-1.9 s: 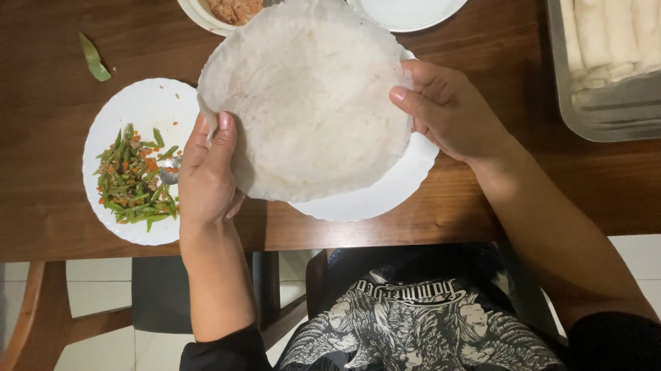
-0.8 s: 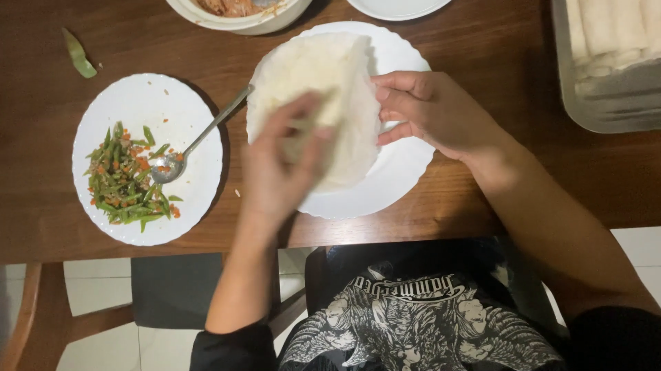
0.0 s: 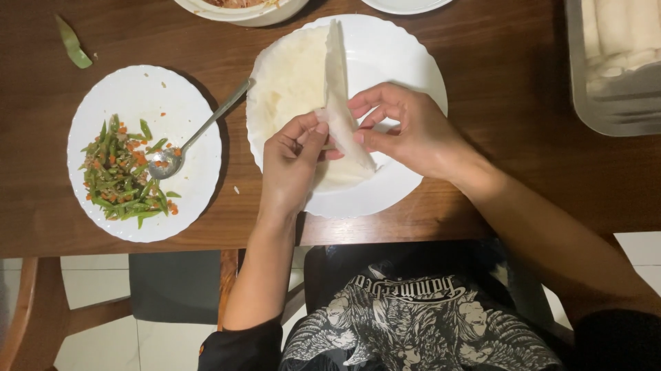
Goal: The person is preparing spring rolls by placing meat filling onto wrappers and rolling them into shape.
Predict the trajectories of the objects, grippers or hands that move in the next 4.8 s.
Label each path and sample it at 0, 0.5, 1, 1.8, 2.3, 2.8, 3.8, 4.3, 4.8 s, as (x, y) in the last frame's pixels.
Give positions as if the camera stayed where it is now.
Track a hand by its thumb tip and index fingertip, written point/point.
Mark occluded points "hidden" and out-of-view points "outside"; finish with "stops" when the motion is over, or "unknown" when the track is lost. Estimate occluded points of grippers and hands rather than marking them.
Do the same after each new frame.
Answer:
left hand: (325, 123)/(334, 114) (346, 153)/(337, 129) (361, 148)/(358, 130) (341, 146)/(338, 118) (341, 147)/(340, 120) (345, 146)/(343, 120) (346, 145)/(343, 144) (335, 133)/(341, 142) (346, 136)/(342, 137)
right hand: (358, 140)/(350, 105) (357, 141)/(350, 113) (350, 128)/(365, 122) (354, 121)/(359, 129) (352, 123)/(356, 130) (349, 142)/(354, 128) (354, 147)/(352, 141) (350, 138)/(348, 136) (352, 137)/(351, 131)

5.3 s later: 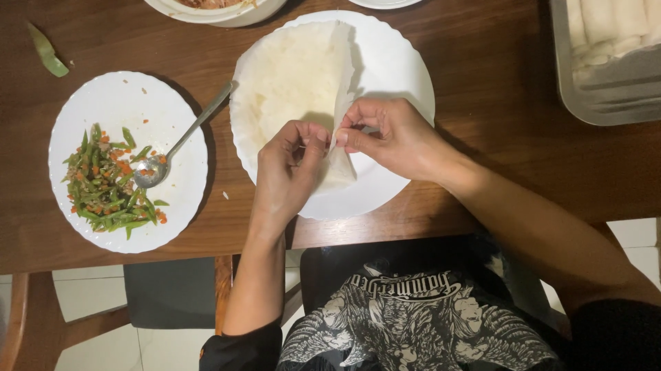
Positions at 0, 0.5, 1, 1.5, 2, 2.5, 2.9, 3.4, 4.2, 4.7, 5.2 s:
left hand: (321, 134)/(327, 137) (334, 138)/(333, 138) (334, 133)/(334, 141) (321, 127)/(326, 141) (326, 140)/(330, 142) (326, 140)/(330, 141) (323, 137)/(328, 139) (326, 141)/(328, 144) (330, 139)/(330, 137) (322, 134)/(326, 133) (320, 133)/(327, 136)

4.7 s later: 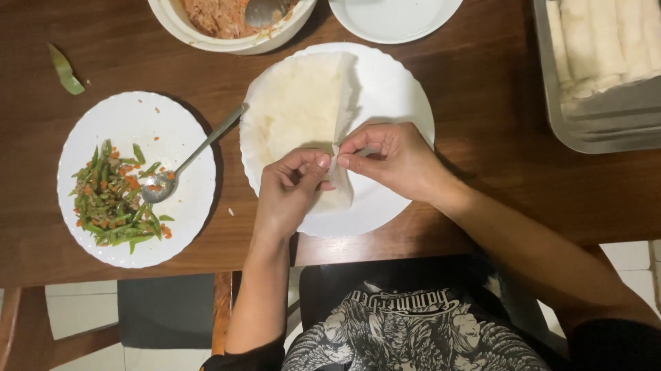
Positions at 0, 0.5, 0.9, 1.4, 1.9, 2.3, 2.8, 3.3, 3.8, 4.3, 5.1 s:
round white spring roll wrapper: (299, 124) (299, 125) (337, 149) (328, 153) (297, 174) (319, 147) (309, 140) (313, 140) (315, 140) (322, 147) (321, 142)
left hand: (328, 156)/(332, 155) (327, 156)/(333, 158) (306, 150)/(312, 160) (280, 145)/(292, 160) (184, 125)/(219, 129) (236, 95)/(244, 97) (360, 150)/(344, 123) (330, 138)/(344, 139) (327, 151)/(344, 136) (250, 189)/(265, 180) (268, 177)/(251, 159)
right hand: (342, 162)/(341, 152) (343, 160)/(339, 152) (370, 113)/(373, 65) (400, 103)/(376, 58) (385, 159)/(377, 151) (390, 133)/(390, 127) (372, 137)/(351, 137) (357, 138)/(356, 119) (356, 138)/(354, 125) (385, 109)/(373, 75) (370, 107)/(358, 108)

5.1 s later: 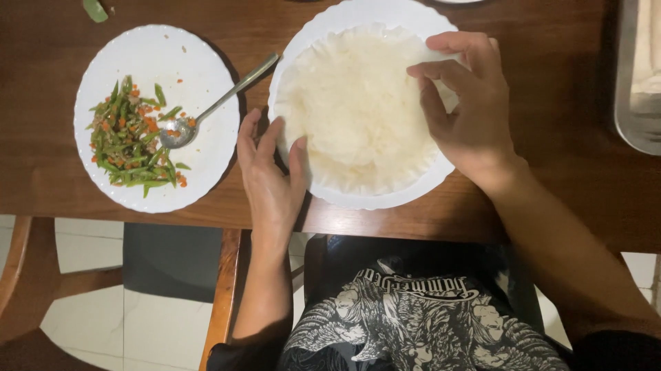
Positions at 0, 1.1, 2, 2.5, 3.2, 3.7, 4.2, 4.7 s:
round white spring roll wrapper: (359, 109) (378, 114) (386, 108) (387, 110) (393, 110) stops
left hand: (298, 139)/(282, 117) (338, 144)/(349, 134) (370, 165)/(387, 164) (362, 159)/(357, 133) (370, 157)/(373, 151) (368, 156)/(363, 158) (387, 180)/(369, 179) (380, 171)/(371, 167)
right hand: (424, 75)/(411, 74) (403, 90)/(397, 78) (408, 102)/(406, 75) (414, 101)/(409, 69) (412, 91)/(409, 70) (414, 87)/(413, 69) (410, 101)/(422, 57) (420, 89)/(413, 69)

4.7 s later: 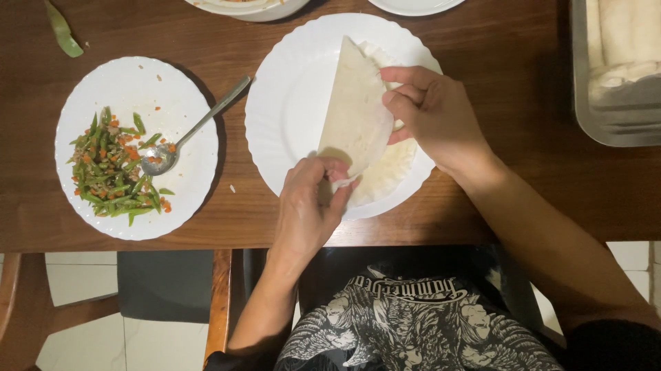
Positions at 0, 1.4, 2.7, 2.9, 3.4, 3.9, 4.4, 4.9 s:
left hand: (353, 180)/(343, 176) (391, 187)/(351, 146) (338, 128)/(344, 131) (330, 126)/(344, 135) (358, 142)/(328, 120) (341, 131)/(335, 125) (348, 138)/(351, 136) (337, 123)/(345, 131)
right hand: (385, 97)/(377, 79) (391, 95)/(373, 68) (352, 136)/(357, 121) (355, 132)/(357, 119) (350, 154)/(336, 118) (349, 151)/(338, 113) (353, 144)/(363, 124) (365, 132)/(364, 128)

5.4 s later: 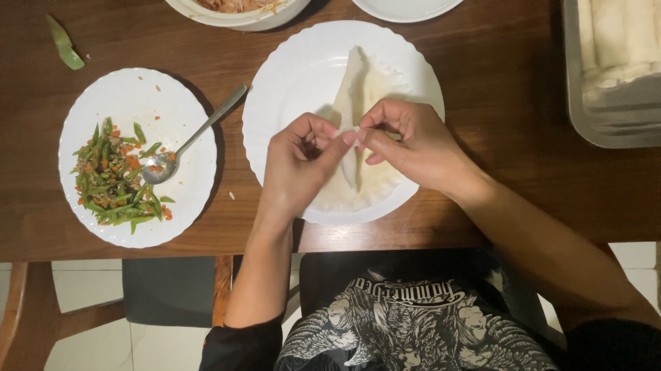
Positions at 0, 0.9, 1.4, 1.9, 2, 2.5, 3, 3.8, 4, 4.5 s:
round white spring roll wrapper: (359, 129) (359, 131) (361, 130) (359, 129) (359, 133) (354, 140) (352, 142) (357, 140) (355, 145) (359, 139)
left hand: (357, 138)/(341, 137) (348, 139)/(351, 135) (357, 134)/(348, 120) (333, 117)/(344, 96) (342, 112)/(345, 101) (338, 129)/(335, 128) (371, 132)/(352, 101) (345, 124)/(349, 113) (349, 115)/(354, 125) (320, 95)/(321, 109)
right hand: (362, 137)/(358, 137) (358, 139)/(362, 132) (366, 130)/(367, 127) (373, 128)/(377, 127) (366, 122)/(372, 115) (370, 122)/(378, 124) (369, 127)/(369, 120) (382, 100)/(372, 102) (363, 123)/(384, 122) (395, 102)/(397, 111)

